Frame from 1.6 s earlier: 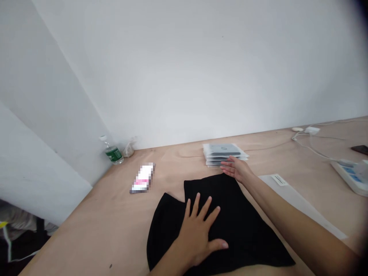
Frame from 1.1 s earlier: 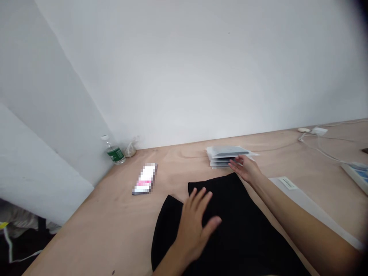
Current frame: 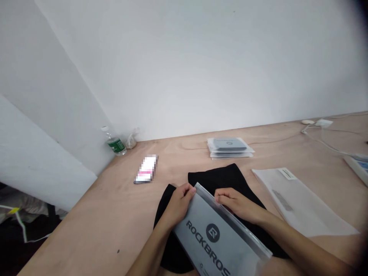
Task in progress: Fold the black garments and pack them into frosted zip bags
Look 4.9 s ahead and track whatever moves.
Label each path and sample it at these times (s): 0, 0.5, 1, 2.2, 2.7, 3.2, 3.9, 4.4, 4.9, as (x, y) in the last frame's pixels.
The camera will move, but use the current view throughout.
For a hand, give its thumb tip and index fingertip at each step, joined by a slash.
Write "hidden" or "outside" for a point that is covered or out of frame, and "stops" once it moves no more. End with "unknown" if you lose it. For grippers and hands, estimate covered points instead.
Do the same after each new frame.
frosted ROCKBROS zip bag: (219, 236) (209, 225) (231, 200) (230, 208) (308, 196) (313, 197) stops
black garment: hidden hidden (227, 202) (227, 208) (217, 191) (216, 188) (211, 196) (224, 206) (223, 209)
left hand: (196, 188)/(192, 199) (187, 181)/(183, 190) (194, 186)/(197, 187) (204, 195)/(202, 197) (203, 194)/(200, 195) (206, 198)/(204, 186) (207, 202)/(195, 182) (194, 201)/(188, 188) (194, 208)/(190, 194)
right hand: (216, 198)/(224, 208) (242, 203)/(247, 212) (239, 195)/(232, 188) (244, 194)/(245, 202) (317, 175)/(318, 181) (310, 179)/(313, 172) (207, 232)/(211, 194) (257, 200)/(253, 185) (261, 207)/(258, 183)

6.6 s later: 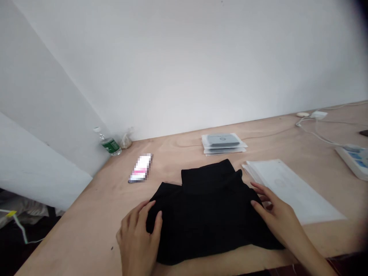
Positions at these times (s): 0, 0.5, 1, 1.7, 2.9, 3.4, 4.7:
black garment: (204, 213) (209, 217) (209, 226) (209, 213) (208, 213) (203, 214) (190, 245)
left hand: (157, 213)/(154, 202) (147, 232)/(149, 234) (147, 254)/(152, 261) (184, 179)/(188, 172) (194, 212)/(189, 190) (184, 225)/(174, 195) (215, 199)/(209, 180)
right hand: (255, 200)/(252, 183) (276, 206)/(277, 212) (276, 221)/(271, 212) (237, 165)/(229, 160) (236, 223)/(238, 197) (217, 221)/(219, 195) (221, 143)/(220, 144)

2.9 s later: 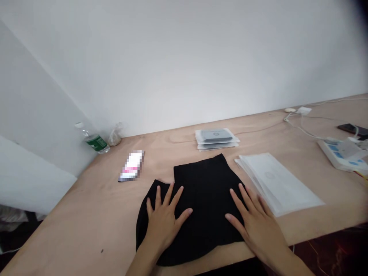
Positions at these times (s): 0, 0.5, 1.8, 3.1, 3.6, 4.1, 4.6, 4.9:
frosted ROCKBROS zip bag: (216, 135) (216, 135) (213, 135) (209, 223) (196, 210) (200, 181) (211, 192) (202, 201)
black garment: (202, 209) (197, 210) (185, 242) stops
black garment: hidden hidden hidden hidden hidden hidden (215, 192) (208, 199)
left hand: (189, 208)/(183, 187) (179, 222)/(168, 193) (209, 194)/(202, 176) (193, 179)/(190, 189) (179, 172)/(180, 174) (172, 166)/(177, 168) (178, 171)/(180, 178) (193, 190)/(194, 181)
right hand: (230, 216)/(232, 190) (211, 216)/(213, 190) (215, 138)/(213, 139) (193, 178)/(198, 185) (221, 188)/(224, 195) (235, 170)/(227, 168) (221, 188)/(220, 180) (216, 198)/(213, 187)

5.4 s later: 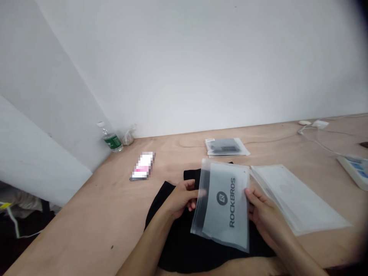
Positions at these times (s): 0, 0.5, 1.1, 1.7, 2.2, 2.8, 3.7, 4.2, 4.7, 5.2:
frosted ROCKBROS zip bag: (223, 204) (297, 188) (312, 195) stops
black garment: (219, 205) (211, 183) (214, 190) (217, 190) (213, 195) (215, 205) (218, 211) (209, 214) (210, 216) (215, 212)
left hand: (207, 191)/(204, 191) (202, 185)/(200, 176) (203, 194)/(204, 181) (212, 197)/(210, 184) (216, 193)/(207, 183) (192, 204)/(185, 186) (206, 227)/(211, 217) (165, 217)/(152, 203) (158, 212)/(150, 204) (186, 171)/(187, 166)
right hand: (244, 189)/(240, 192) (311, 170)/(311, 175) (265, 191)/(265, 177) (216, 194)/(217, 173) (216, 204)/(217, 179) (249, 204)/(243, 179) (251, 202)/(240, 183) (256, 200)/(244, 181) (252, 194)/(245, 178) (248, 166)/(244, 164)

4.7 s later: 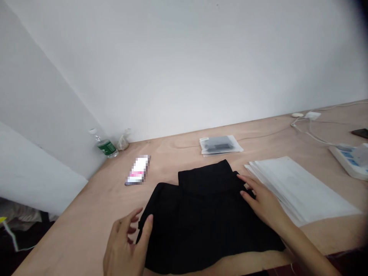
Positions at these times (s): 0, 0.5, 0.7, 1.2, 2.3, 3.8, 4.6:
black garment: (202, 216) (207, 212) (206, 214) (203, 214) (205, 221) (201, 227) (203, 226)
left hand: (149, 216)/(142, 208) (179, 172)/(180, 168) (191, 181)/(191, 170) (173, 193)/(174, 188) (144, 274)/outside (192, 179)/(190, 170) (188, 181)/(184, 171)
right hand: (245, 191)/(237, 175) (240, 163)/(236, 161) (226, 171)/(223, 162) (238, 188)/(234, 178) (294, 258)/(281, 261) (205, 177)/(211, 165) (215, 172)/(224, 162)

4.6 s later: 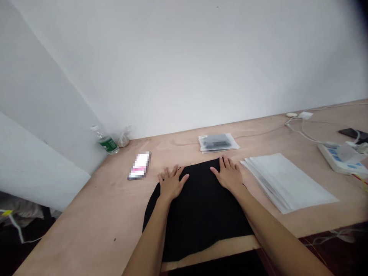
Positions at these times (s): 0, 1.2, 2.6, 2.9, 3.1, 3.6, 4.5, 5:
frosted zip bag with barcode label: (217, 141) (214, 142) (206, 207) (204, 180) (221, 182) (223, 189) (284, 156) (283, 179)
black garment: (202, 209) (202, 225) stops
black garment: hidden hidden (205, 209) (204, 182) (220, 185) (221, 188) (193, 173) (199, 188)
left hand: (188, 175)/(184, 167) (203, 180)/(200, 170) (186, 169)/(185, 167) (177, 162)/(179, 167) (186, 172)/(187, 178) (197, 176)/(203, 175) (188, 179)/(185, 171) (190, 195)/(195, 187)
right hand: (213, 167)/(221, 158) (211, 143)/(210, 143) (233, 188)/(238, 193) (241, 171)/(234, 175) (235, 174)/(228, 168) (231, 191)/(221, 177) (303, 154)/(300, 156) (285, 165)/(285, 162)

